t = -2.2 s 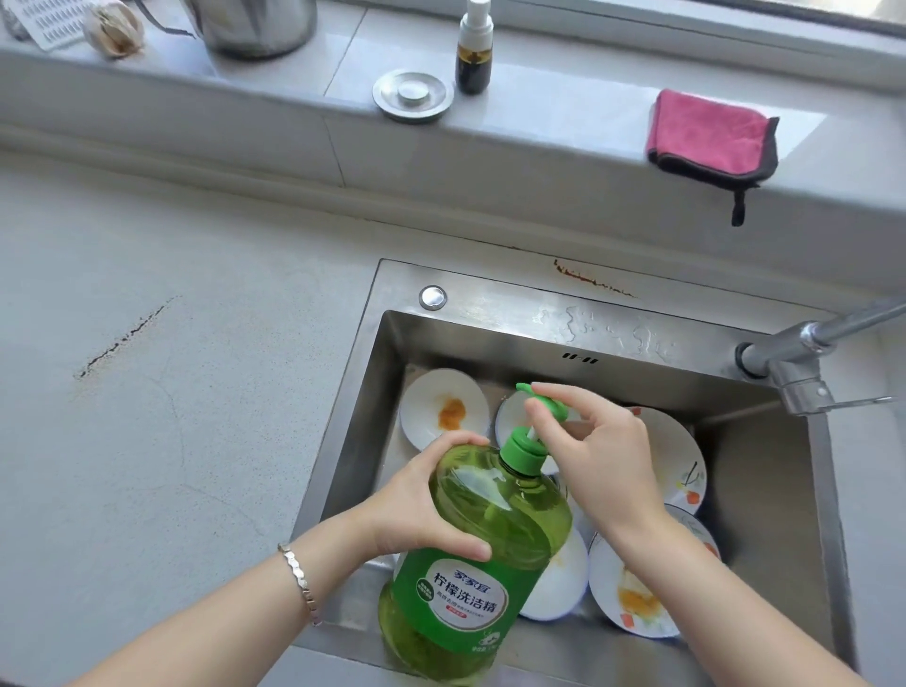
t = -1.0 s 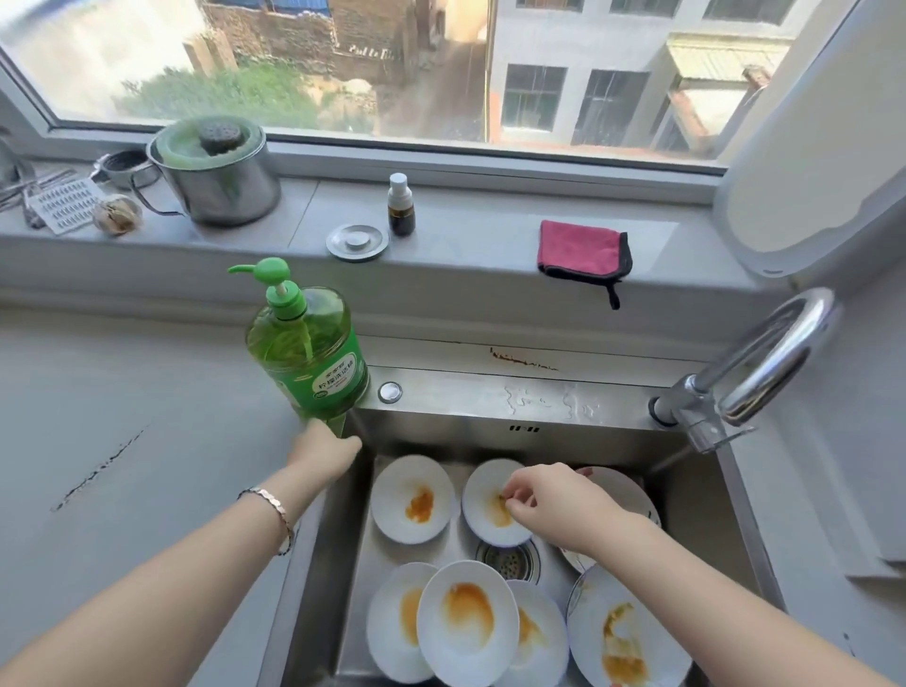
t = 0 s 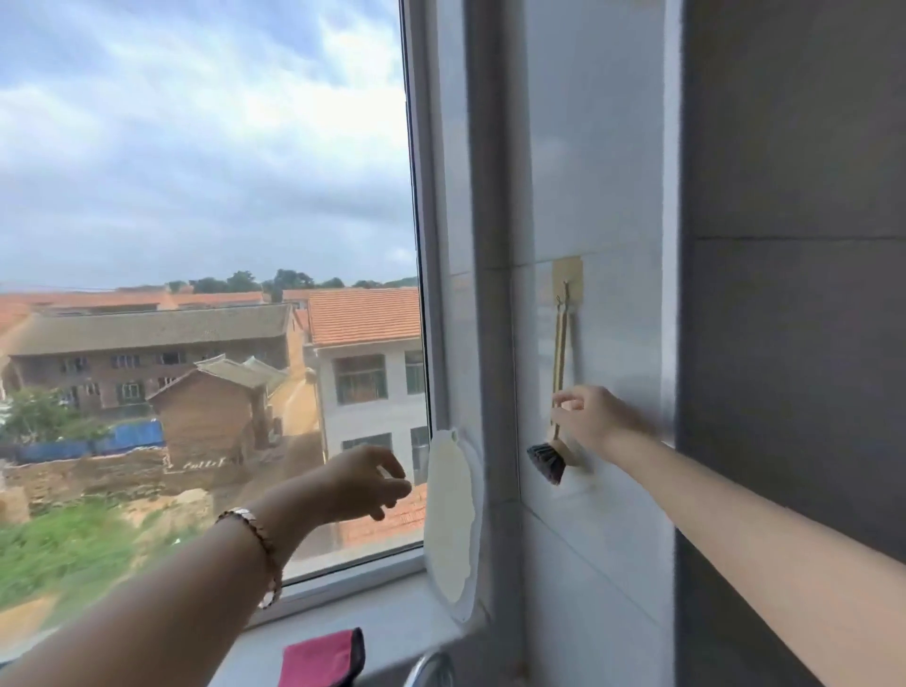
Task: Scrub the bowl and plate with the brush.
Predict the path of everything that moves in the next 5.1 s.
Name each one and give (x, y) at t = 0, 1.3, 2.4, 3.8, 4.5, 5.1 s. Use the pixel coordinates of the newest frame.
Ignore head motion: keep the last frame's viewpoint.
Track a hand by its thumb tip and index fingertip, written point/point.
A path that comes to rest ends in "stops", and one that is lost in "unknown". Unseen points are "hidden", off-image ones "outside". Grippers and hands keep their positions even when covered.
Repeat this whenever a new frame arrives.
long-handled dish brush: (556, 411) outside outside outside outside outside
left hand: (406, 490)/(404, 488) outside outside outside outside outside
right hand: (553, 408)/(551, 396) outside outside outside outside outside

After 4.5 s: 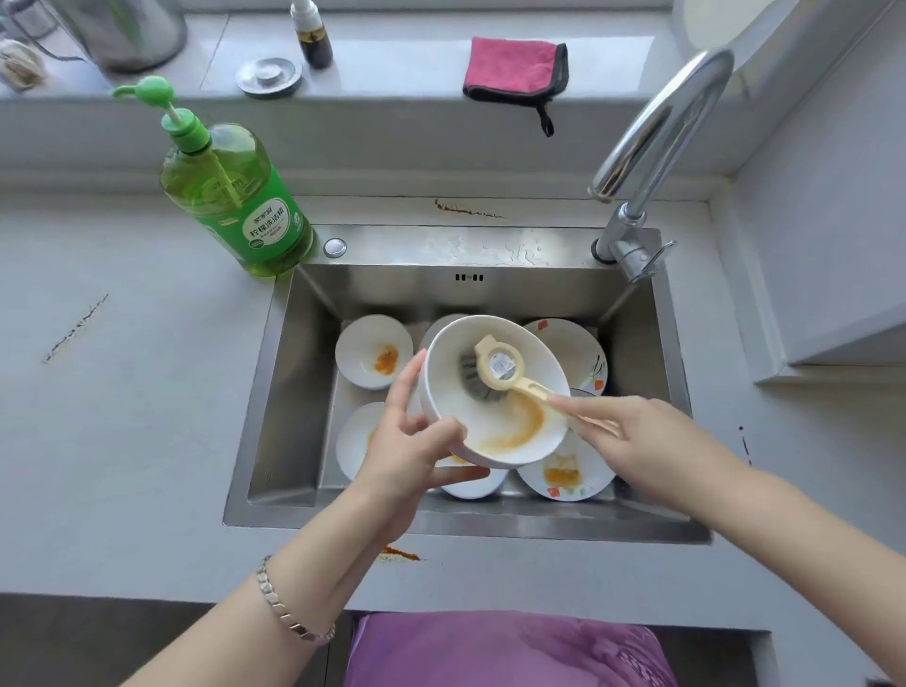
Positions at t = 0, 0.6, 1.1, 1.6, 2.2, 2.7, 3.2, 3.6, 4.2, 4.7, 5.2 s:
long-handled dish brush: (545, 397) (535, 406) (504, 449) (528, 395) (543, 416) (520, 476) (583, 389) (570, 408) (541, 411) (558, 392) (501, 475)
deep white bowl: (494, 391) (490, 403) (475, 401) (476, 397) (469, 423) (466, 415) (465, 433) (498, 428) (468, 350) (422, 391) (427, 430)
left hand: (465, 439)/(443, 350) (459, 441)/(438, 346) (458, 438)/(436, 345) (457, 436)/(433, 340) (445, 451)/(441, 357) (429, 437)/(426, 358) (426, 446)/(425, 375) (457, 378)/(459, 357) (448, 396)/(392, 335) (373, 387)/(359, 325) (384, 411)/(397, 338)
right hand: (570, 413)/(524, 396) (562, 427)/(510, 398) (520, 460)/(475, 439) (545, 405)/(504, 380) (561, 406)/(516, 401) (543, 476)/(495, 460) (561, 406)/(565, 357) (550, 438)/(554, 370) (498, 406)/(527, 349) (583, 415)/(555, 372) (521, 475)/(479, 464)

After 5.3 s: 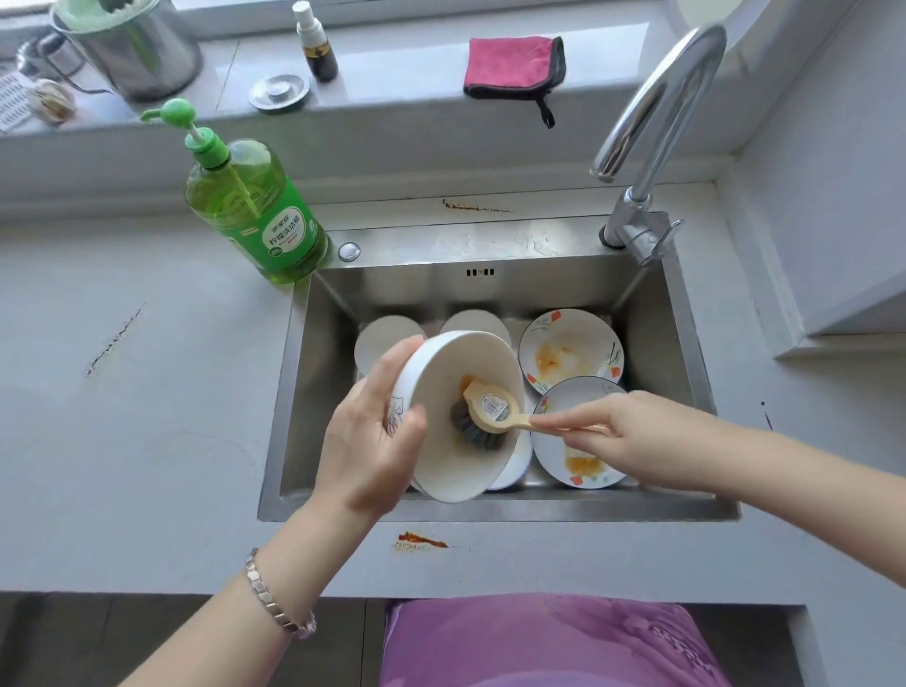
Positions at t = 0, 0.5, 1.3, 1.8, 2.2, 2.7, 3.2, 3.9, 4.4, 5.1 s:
long-handled dish brush: (535, 425) (532, 425) (522, 447) (524, 396) (545, 439) (537, 412) (554, 380) (551, 411) (600, 382) (603, 409)
deep white bowl: (453, 415) (458, 419) (442, 406) (478, 429) (475, 432) (488, 427) (490, 429) (492, 478) (436, 389) (527, 408)
left hand: (417, 407)/(424, 332) (425, 412)/(427, 340) (416, 388)/(415, 331) (446, 395)/(461, 359) (440, 397)/(458, 366) (432, 390)/(453, 388) (426, 401)/(454, 401) (442, 423)/(469, 415) (380, 373)/(387, 350) (540, 438)/(532, 423)
right hand: (552, 421)/(511, 415) (546, 427)/(505, 415) (531, 453)/(492, 442) (552, 420)/(496, 392) (564, 433)/(511, 409) (609, 456)/(533, 425) (620, 406)/(543, 389) (600, 398)/(525, 418) (603, 398)/(592, 352) (564, 396)/(572, 362)

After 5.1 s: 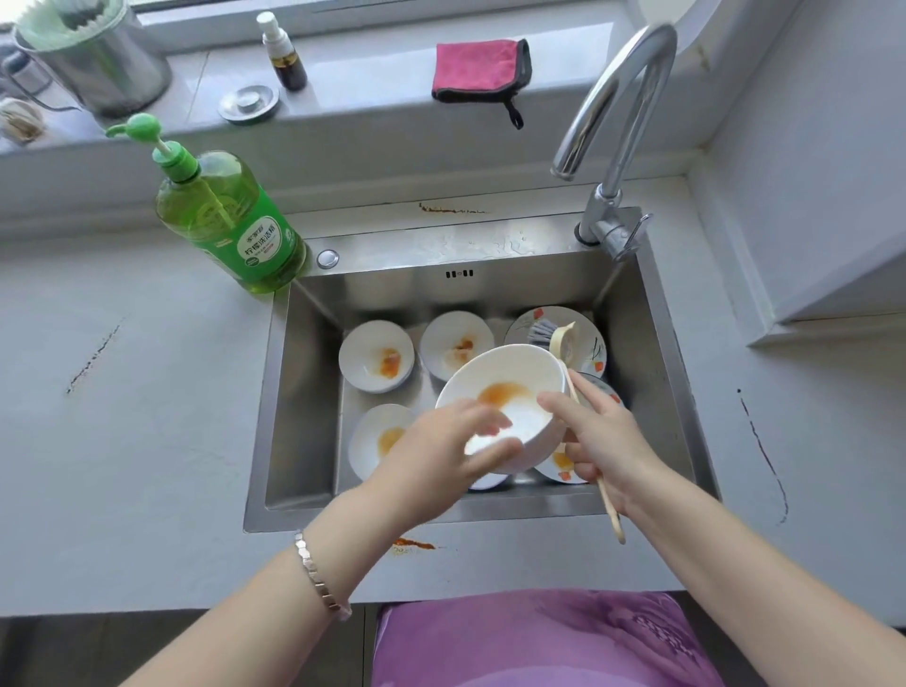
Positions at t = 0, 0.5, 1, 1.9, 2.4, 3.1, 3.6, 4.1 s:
long-handled dish brush: (578, 404) (593, 385) (560, 396) (565, 383) (485, 468) (544, 375) (552, 386) (555, 394)
deep white bowl: (503, 407) (464, 421) (470, 433) (459, 406) (436, 348) (447, 401) (442, 414) (417, 383)
left hand: (514, 435)/(508, 421) (461, 397)/(473, 393) (489, 419)/(493, 412) (457, 401)/(469, 395) (409, 322)/(435, 341) (445, 369)/(462, 384) (432, 397)/(449, 406) (410, 360)/(430, 367)
right hand: (538, 393)/(547, 359) (592, 405)/(584, 354) (545, 403)/(512, 376) (547, 387)/(518, 356) (490, 474)/(447, 433) (532, 383)/(506, 352) (548, 387)/(522, 349) (550, 389)/(526, 356)

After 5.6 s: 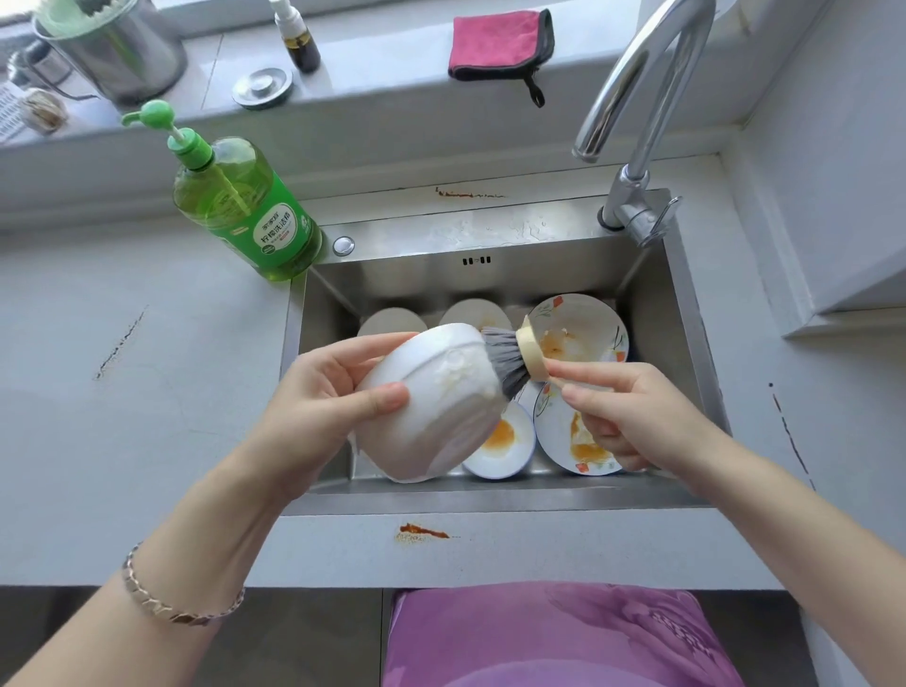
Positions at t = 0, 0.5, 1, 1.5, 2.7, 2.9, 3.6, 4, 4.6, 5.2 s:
long-handled dish brush: (563, 385) (564, 382) (559, 365) (527, 383) (543, 357) (533, 380) (517, 395) (515, 393) (516, 406) (536, 397)
deep white bowl: (432, 402) (436, 384) (429, 375) (431, 334) (451, 351) (442, 341) (422, 333) (411, 294) (424, 275) (424, 430)
left hand: (415, 401)/(432, 341) (406, 369)/(414, 315) (394, 353)/(403, 314) (406, 308)/(395, 283) (425, 325)/(413, 298) (416, 316)/(406, 287) (397, 309)/(374, 305) (385, 273)/(357, 265) (387, 264)/(369, 250) (421, 426)/(444, 372)
right hand: (560, 381)/(531, 350) (567, 383)/(543, 355) (559, 373)/(535, 342) (518, 391)/(501, 353) (539, 359)/(525, 323) (530, 388)/(511, 348) (505, 403)/(492, 360) (497, 375)/(488, 336) (501, 384)/(494, 352) (540, 397)/(512, 369)

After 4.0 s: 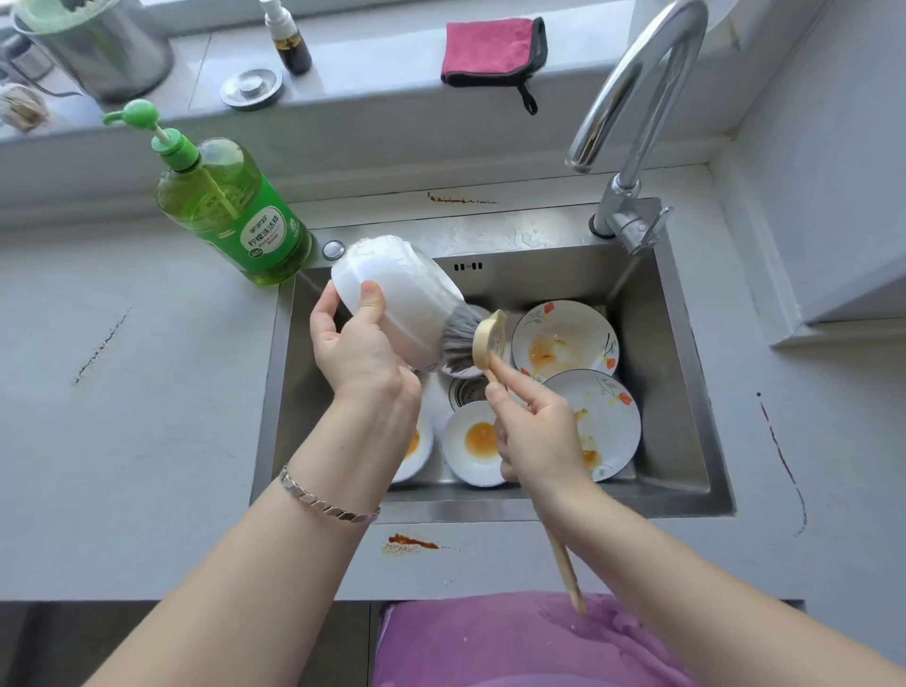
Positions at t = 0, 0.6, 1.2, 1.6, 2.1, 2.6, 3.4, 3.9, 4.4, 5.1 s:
long-handled dish brush: (507, 404) (508, 417) (528, 409) (522, 413) (555, 410) (499, 403) (550, 385) (639, 390) (608, 381) (583, 402)
deep white bowl: (402, 302) (415, 283) (413, 444) (403, 447) (386, 402) (377, 426) (419, 410) (464, 421) (431, 405) (422, 409)
white bowl with blue rim: (478, 443) (478, 443) (478, 443) (478, 443) (478, 443) (465, 426) (493, 397) (564, 402) (524, 389) (501, 412)
left hand: (375, 281)/(346, 272) (377, 272)/(359, 257) (410, 441)/(435, 383) (401, 441)/(420, 385) (385, 413)/(389, 395) (378, 441)/(386, 425) (422, 431)/(427, 411) (472, 445)/(477, 431) (438, 433)/(443, 430) (460, 406)/(464, 394)
right hand: (489, 386)/(479, 346) (492, 395)/(486, 362) (532, 409)/(503, 380) (524, 416)/(498, 387) (538, 426)/(540, 411) (507, 408)/(492, 398) (553, 403)/(542, 400) (633, 410)/(631, 413) (601, 405)/(600, 405) (571, 424)/(562, 417)

